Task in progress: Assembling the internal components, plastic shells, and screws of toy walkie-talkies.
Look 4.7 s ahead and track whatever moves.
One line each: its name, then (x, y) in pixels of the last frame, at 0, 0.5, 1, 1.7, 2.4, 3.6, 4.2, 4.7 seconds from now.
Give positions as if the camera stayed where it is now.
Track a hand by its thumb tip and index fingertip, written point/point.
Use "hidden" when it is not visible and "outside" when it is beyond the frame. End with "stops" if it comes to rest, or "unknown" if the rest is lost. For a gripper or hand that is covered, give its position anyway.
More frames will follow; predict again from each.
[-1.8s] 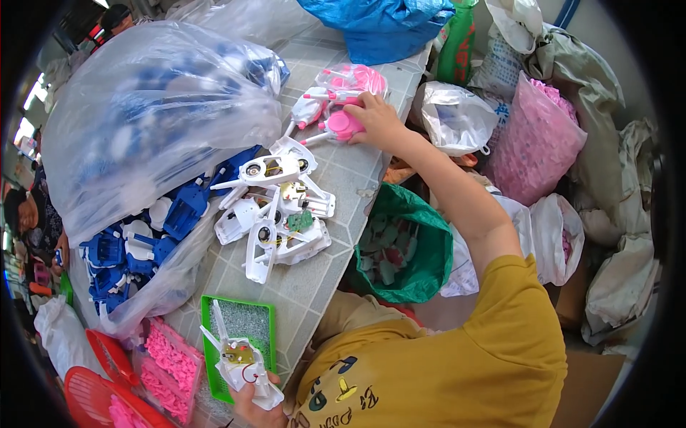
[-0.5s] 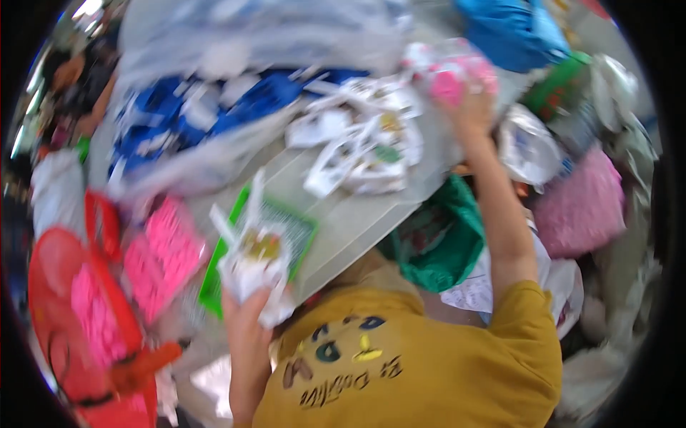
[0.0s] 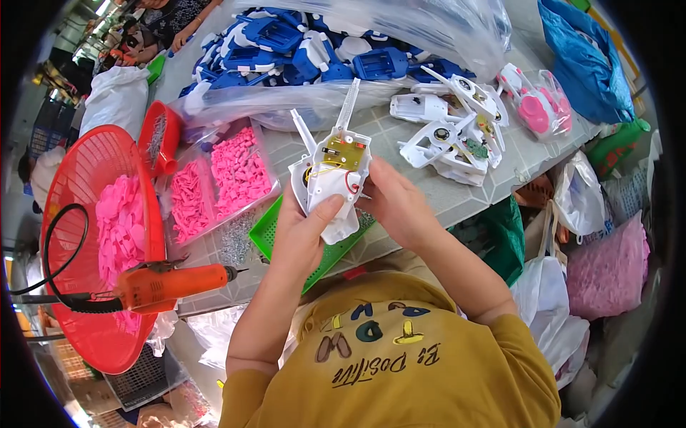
white walkie-talkie casing with wired halves: (332, 180) (329, 161) (336, 153) (340, 152) (341, 163) (337, 165) (338, 165) (333, 177)
left hand: (337, 196)/(320, 162) (312, 176)/(299, 155) (321, 169)/(293, 146) (345, 205)/(324, 158) (313, 156)/(305, 146) (311, 149)/(309, 144) (312, 150)/(307, 142) (280, 123)/(283, 113)
right hand: (372, 162)/(349, 154) (354, 121)/(328, 123) (341, 153)/(329, 125) (346, 156)/(331, 115) (338, 160)/(326, 129) (334, 170)/(325, 134) (335, 168)/(327, 129) (333, 184)/(317, 143)

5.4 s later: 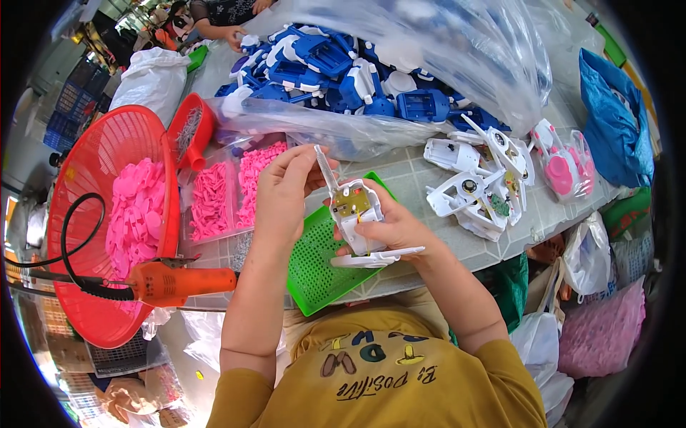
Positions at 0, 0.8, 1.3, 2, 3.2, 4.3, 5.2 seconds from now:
white walkie-talkie casing with wired halves: (358, 217) (359, 216) (368, 206) (377, 227) (415, 239) (368, 238) (357, 260)
left hand: (314, 153)/(322, 149) (310, 146)/(321, 146) (309, 173)/(309, 163) (351, 211)/(345, 199) (221, 185)/(219, 176) (258, 192)/(258, 184) (339, 219)/(349, 211)
right hand: (357, 227)/(345, 179) (356, 228)/(343, 181) (365, 212)/(356, 167) (373, 234)/(377, 188) (417, 239)/(409, 199) (368, 245)/(363, 201) (349, 269)/(350, 222)

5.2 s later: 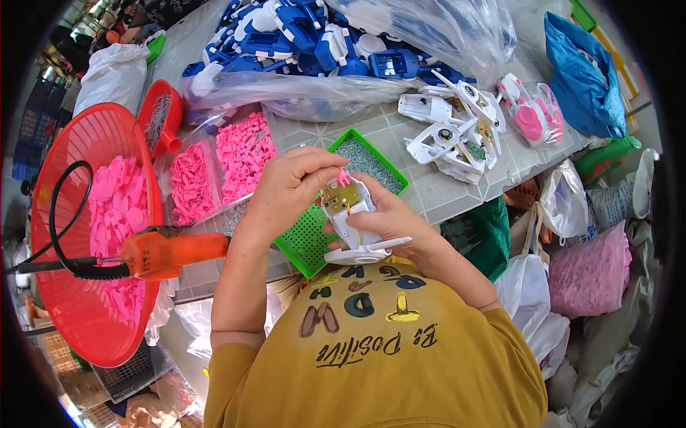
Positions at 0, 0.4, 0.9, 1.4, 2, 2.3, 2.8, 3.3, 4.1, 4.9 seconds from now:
white walkie-talkie casing with wired halves: (352, 212) (352, 213) (353, 213) (352, 213) (352, 212) (373, 190) (346, 189) (365, 192) (358, 190) (366, 192)
small pink knob: (343, 177) (345, 177) (346, 178) (345, 177) (348, 176) (375, 151) (345, 147) (370, 151) (362, 147) (371, 149)
flat pink side button: hidden hidden hidden hidden hidden hidden hidden hidden (320, 191) (334, 183)
left hand: (331, 174)/(339, 165) (334, 174)/(345, 165) (337, 172)/(346, 165) (335, 171)/(344, 164) (337, 168)/(339, 151) (342, 227)/(340, 215) (198, 200)/(194, 187) (201, 174)/(197, 169) (318, 198)/(324, 181) (331, 189)/(333, 170)
right hand: (347, 220)/(338, 177) (351, 221)/(339, 180) (351, 221)/(341, 177) (353, 221)/(340, 178) (350, 217)/(338, 176) (375, 195)/(365, 155) (351, 195)/(332, 159) (368, 196)/(355, 157) (359, 194)/(343, 162) (365, 195)/(353, 156)

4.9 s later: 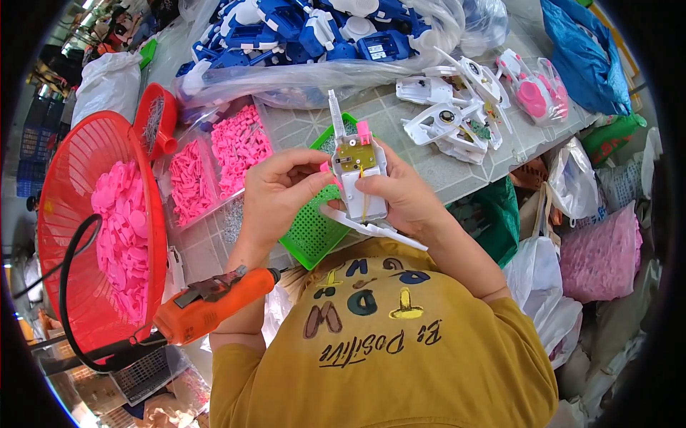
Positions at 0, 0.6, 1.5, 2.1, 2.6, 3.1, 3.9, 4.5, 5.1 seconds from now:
white walkie-talkie casing with wired halves: (361, 178) (359, 177) (365, 178) (380, 166) (392, 144) (384, 148) (352, 159) (345, 156) (343, 157)
small pink knob: (363, 132) (365, 133) (374, 134) (395, 121) (411, 99) (403, 107) (354, 125) (346, 128) (341, 129)
flat pink side button: (327, 170) (331, 161) (342, 172) (359, 143) (374, 117) (364, 126) hidden hidden hidden
left hand: (324, 176)/(325, 157) (328, 165)/(329, 149) (335, 165)/(339, 150) (290, 154)/(289, 139) (264, 318)/(264, 309) (365, 215)/(348, 157) (349, 193)/(335, 153) (342, 190)/(331, 154) (341, 192)/(333, 160)
right hand: (359, 181)/(346, 141) (355, 182)/(344, 144) (360, 179)/(352, 140) (383, 164)/(365, 131) (393, 141)/(383, 110) (385, 149)/(379, 109) (356, 161)/(353, 129) (354, 162)/(351, 132) (348, 160)/(352, 132)

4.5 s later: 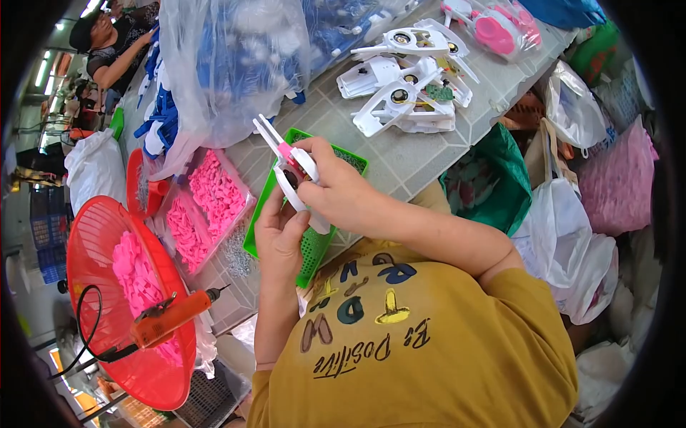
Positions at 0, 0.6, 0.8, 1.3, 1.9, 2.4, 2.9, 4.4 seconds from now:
white walkie-talkie casing with wired halves: (297, 177) (295, 178) (296, 175) (309, 174) (330, 168) (331, 158) (338, 156) (324, 203)
small pink knob: (285, 151) (282, 153) (284, 150) (299, 155) (344, 126) (345, 106) (359, 113) (336, 196)
flat pink side button: hidden hidden hidden hidden (307, 153) (313, 132) (324, 149) hidden
left hand: (303, 211)/(288, 176) (303, 214)/(292, 181) (306, 213)/(292, 177) (324, 212)/(299, 176) (339, 207)/(296, 165) (335, 204)/(326, 187) (338, 208)/(328, 192) (287, 202)/(285, 184)
right hand: (302, 183)/(294, 151) (297, 182)/(296, 150) (297, 179)/(298, 148) (301, 180)/(300, 154) (329, 137)/(322, 135) (342, 107)/(312, 115) (341, 134)/(327, 120) (316, 209)/(315, 191)

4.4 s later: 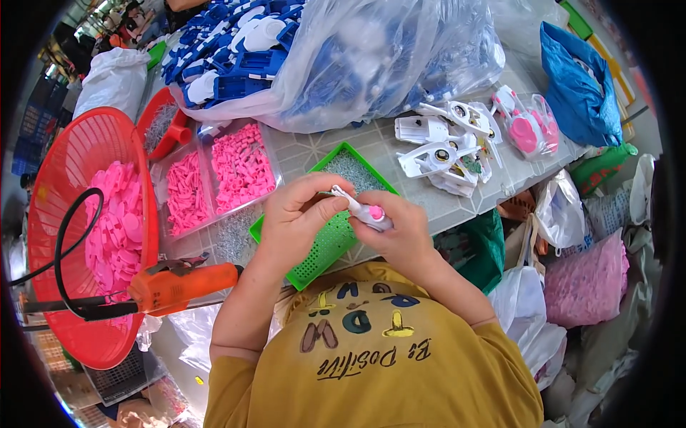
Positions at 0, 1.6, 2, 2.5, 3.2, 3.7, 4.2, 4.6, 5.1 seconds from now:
white walkie-talkie casing with wired halves: (369, 214) (367, 251) (369, 264) (373, 272) (363, 276) (361, 277) (362, 277) (359, 282) (356, 279)
small pink knob: (376, 213) (371, 232) (371, 230) (377, 242) (365, 248) hidden hidden hidden (363, 258)
flat pink side button: hidden hidden (346, 264) (353, 273) (341, 277) (340, 276) (342, 277) (341, 280) hidden
left hand: (341, 201)/(346, 184) (332, 211)/(336, 201) (331, 217)/(333, 196) (347, 240)/(346, 219) (341, 234)/(329, 224) (338, 243)/(327, 228) (328, 246)/(327, 228) (335, 259)/(328, 237) (341, 269)/(326, 241)
right hand: (354, 218)/(360, 202) (348, 252)/(352, 238) (349, 254)/(349, 243) (359, 265)/(350, 246) (341, 268)/(337, 249) (345, 253)/(338, 258) (349, 243)/(336, 256) (346, 250)/(335, 253) (341, 259)/(336, 254)

